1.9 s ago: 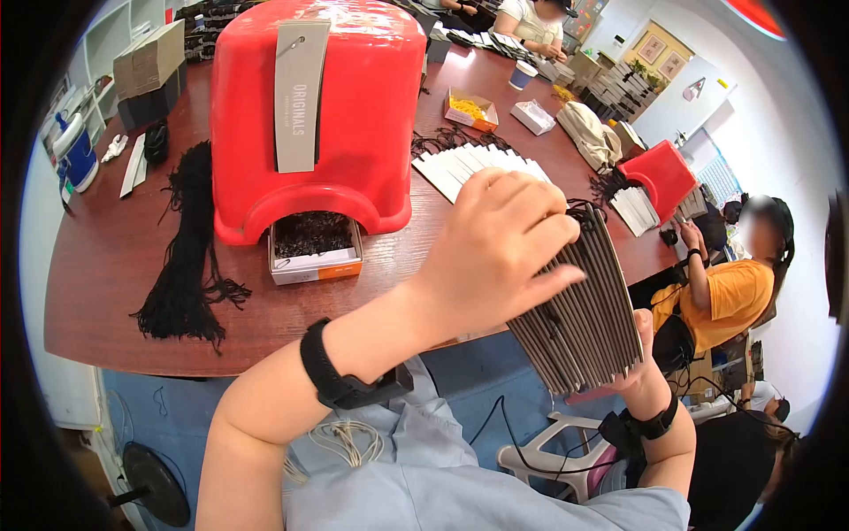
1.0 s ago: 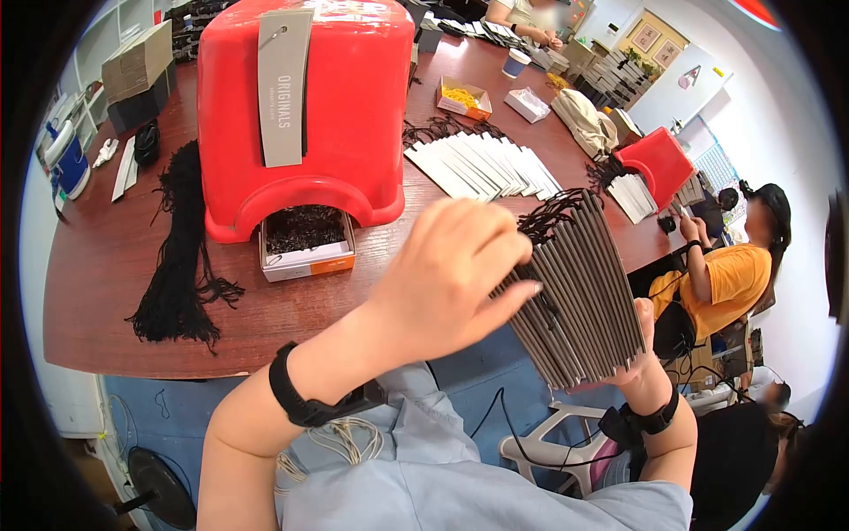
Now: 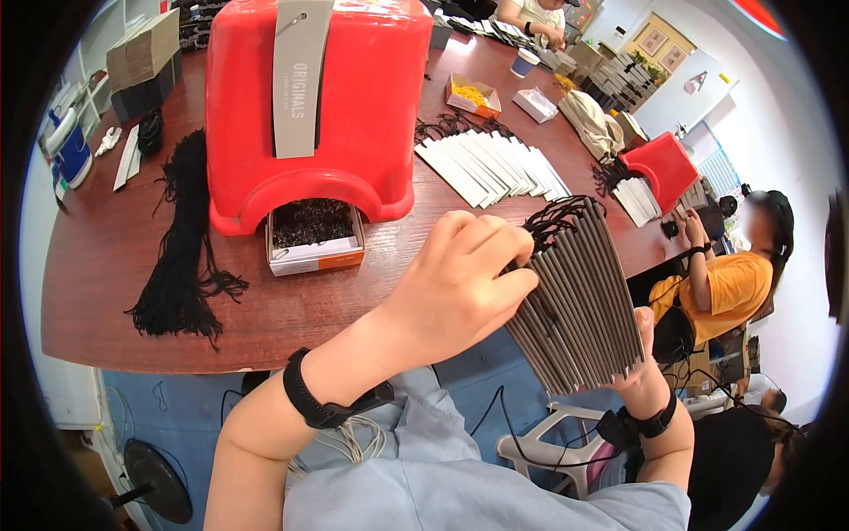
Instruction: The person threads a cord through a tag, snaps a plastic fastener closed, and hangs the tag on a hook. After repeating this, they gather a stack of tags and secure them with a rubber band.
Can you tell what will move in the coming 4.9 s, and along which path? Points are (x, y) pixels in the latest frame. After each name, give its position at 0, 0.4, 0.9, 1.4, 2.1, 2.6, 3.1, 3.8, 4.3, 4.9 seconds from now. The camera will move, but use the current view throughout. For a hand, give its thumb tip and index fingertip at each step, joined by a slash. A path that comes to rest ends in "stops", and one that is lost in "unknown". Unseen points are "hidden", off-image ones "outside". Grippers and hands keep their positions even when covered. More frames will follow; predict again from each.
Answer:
stack of grey tags with black cords: (578, 300) (565, 307) (569, 315) (606, 166) (516, 273) (492, 256) (510, 287) (495, 288) (522, 265) (558, 290)
left hand: (515, 288)/(530, 273) (460, 217)/(445, 210) (415, 178)/(406, 182) (430, 183)/(419, 147) (533, 268)/(525, 206) (490, 210)/(482, 180) (574, 235)/(555, 171) (592, 251)/(557, 159) (526, 146)/(504, 120) (512, 199)/(458, 225)
right hand: (630, 314)/(579, 305) (632, 322)/(584, 313) (636, 320)/(589, 311) (662, 201)/(608, 180) (507, 323)/(536, 232) (498, 294)/(520, 205) (491, 271)/(519, 205) (488, 286)/(501, 220) (554, 295)/(552, 188) (607, 324)/(594, 222)

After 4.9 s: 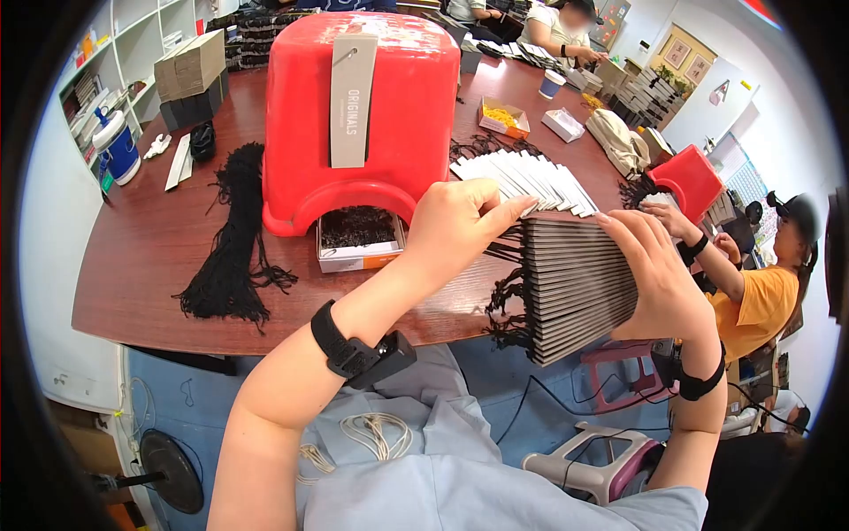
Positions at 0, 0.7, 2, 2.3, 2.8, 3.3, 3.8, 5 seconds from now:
stack of grey tags with black cords: (573, 283) (593, 262) (609, 251) (627, 244) (595, 267) (569, 223) (503, 229) (512, 247)
left hand: (529, 202)/(485, 226) (556, 351)/(539, 225) (529, 274)/(527, 264) (460, 248)/(459, 239) (559, 328)/(518, 152) (590, 344)/(497, 124) (509, 290)/(490, 171) (508, 311)/(492, 180)
right hand: (620, 317)/(600, 219) (633, 303)/(622, 187) (643, 306)/(648, 186) (651, 303)/(666, 186) (631, 323)/(636, 184) (559, 325)/(596, 163) (555, 173)/(550, 126) (516, 139)/(513, 145)

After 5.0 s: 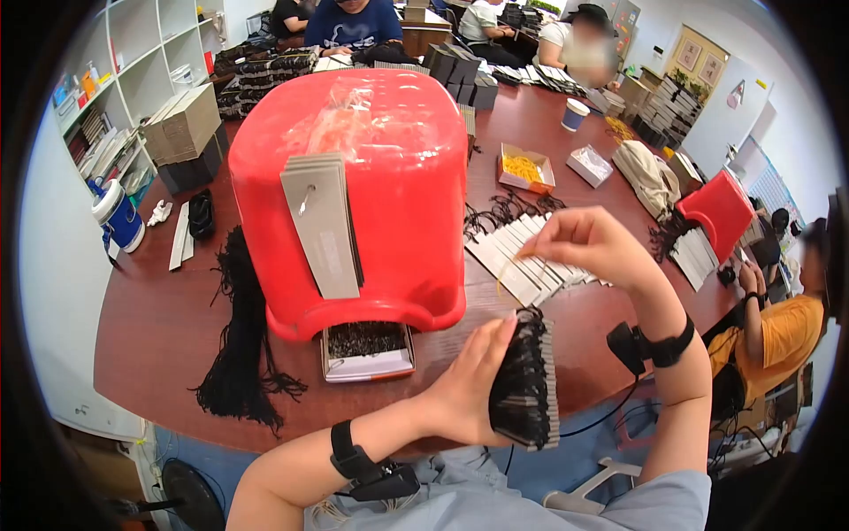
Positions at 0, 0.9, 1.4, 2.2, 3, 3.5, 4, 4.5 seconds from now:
stack of grey tags with black cords: (527, 380) (526, 381) (528, 379) (508, 340) (514, 351) (552, 402) (555, 414) (541, 378)
yellow rubber band: (505, 273) (571, 333) (546, 384) (508, 398) (549, 409) (587, 412) (548, 426) (517, 404)
left hand: (518, 432)/(507, 310) (519, 436)/(516, 317) (523, 430)/(515, 318) (525, 402)/(466, 294) (525, 394)/(467, 304) (543, 420)/(565, 372) (535, 440)/(570, 368) (534, 435)/(513, 323)
right hand: (539, 249)/(535, 253) (613, 345)/(609, 344) (567, 481)/(574, 464) (560, 458)/(561, 479) (540, 420)/(572, 360) (563, 424)/(607, 346) (565, 414)/(562, 376) (530, 458)/(573, 318)

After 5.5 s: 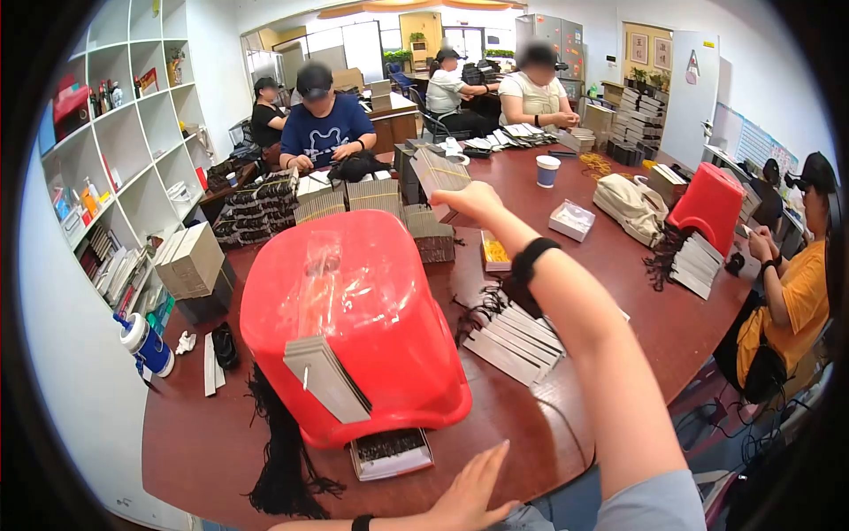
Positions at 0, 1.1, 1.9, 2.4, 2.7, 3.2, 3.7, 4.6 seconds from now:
stack of grey tags with black cords: (440, 178) (431, 215) (431, 215) (431, 215) (431, 215) (431, 215) (431, 215) hidden
loose batch of tags with black cords: (517, 341) (517, 341) (509, 335) (560, 366) (564, 368) (565, 368) (545, 343) (538, 322)
left hand: (516, 506)/(503, 447) (515, 501)/(517, 458) (505, 399)/(508, 373) (556, 376)/(548, 339) (568, 364)/(555, 326) (574, 356)/(557, 317) (603, 417)/(595, 376) outside/(385, 527)
right hand: (434, 202)/(461, 205) (560, 242)/(569, 242) (507, 373)/(543, 320) (559, 398)/(581, 338) (554, 403)/(578, 337) (559, 397)/(579, 337) (560, 367)/(575, 320) (546, 325)/(568, 290)

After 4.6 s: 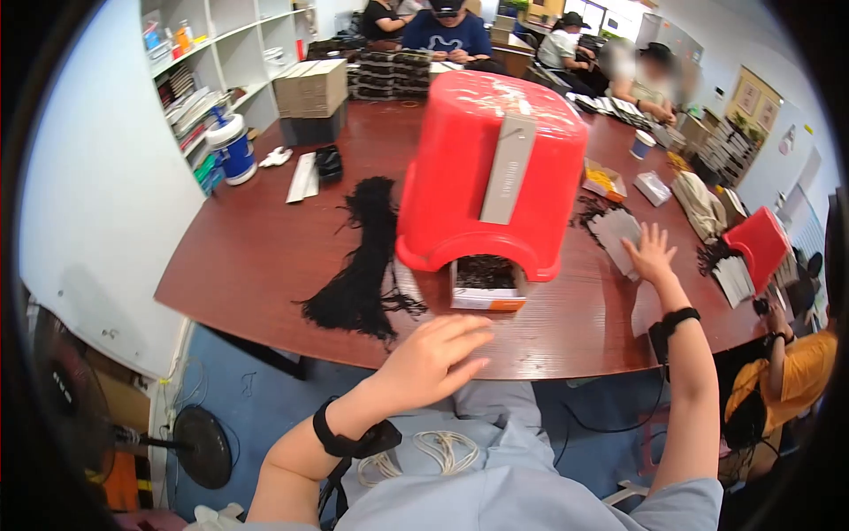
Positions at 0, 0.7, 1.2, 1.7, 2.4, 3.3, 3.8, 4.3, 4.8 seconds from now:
single black cord: hidden (378, 295) (433, 315) (426, 319) hidden hidden (441, 388) (446, 429) (436, 418)
small cardboard box of black fasteners: (487, 281) (487, 281) (480, 286) (486, 302) (491, 309) (486, 326) (486, 391) stops
left hand: (482, 362)/(488, 337) (383, 298)/(380, 291) (431, 308)/(436, 303) (441, 295)/(445, 285) (477, 294)/(478, 282) (475, 292)/(470, 271) (486, 376)/(491, 365) (421, 412)/(432, 407) (412, 356)/(419, 349)
right hand: (624, 242)/(645, 225) (537, 327)/(539, 305) (496, 318)/(500, 313) (501, 302)/(505, 292) (501, 283)/(497, 275) (494, 298)/(496, 274) (509, 359)/(487, 348) (472, 413)/(452, 423) (450, 471)/(442, 465)

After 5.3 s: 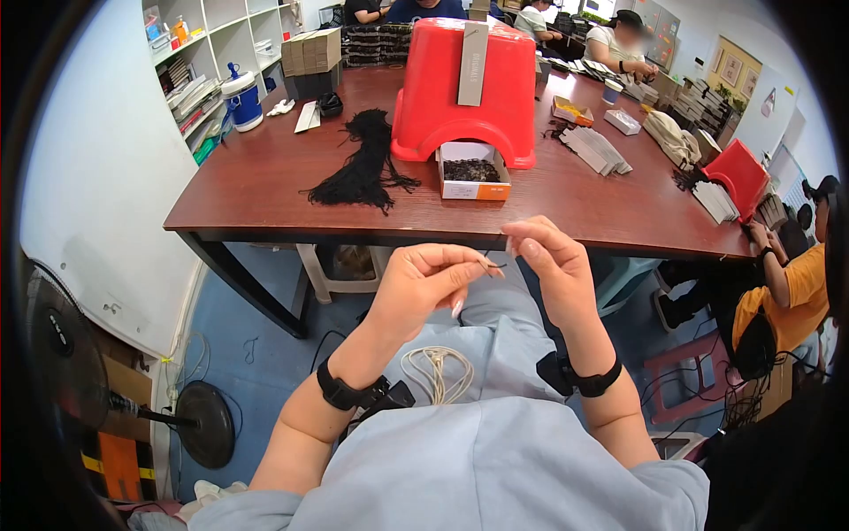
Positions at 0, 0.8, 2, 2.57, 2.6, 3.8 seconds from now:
single black cord: (496, 265) (492, 283) (492, 294) (495, 287) (495, 287) (496, 277)
left hand: (475, 266)/(488, 266) (484, 271)/(492, 262) (483, 293)/(492, 292) (487, 294)/(493, 293) (488, 295)/(494, 293) (476, 279)/(482, 264)
right hand: (519, 249)/(505, 233) (505, 263)/(498, 251) (500, 273)/(489, 273) (514, 269)/(499, 255) (512, 269)/(498, 252) (500, 277)/(486, 272)

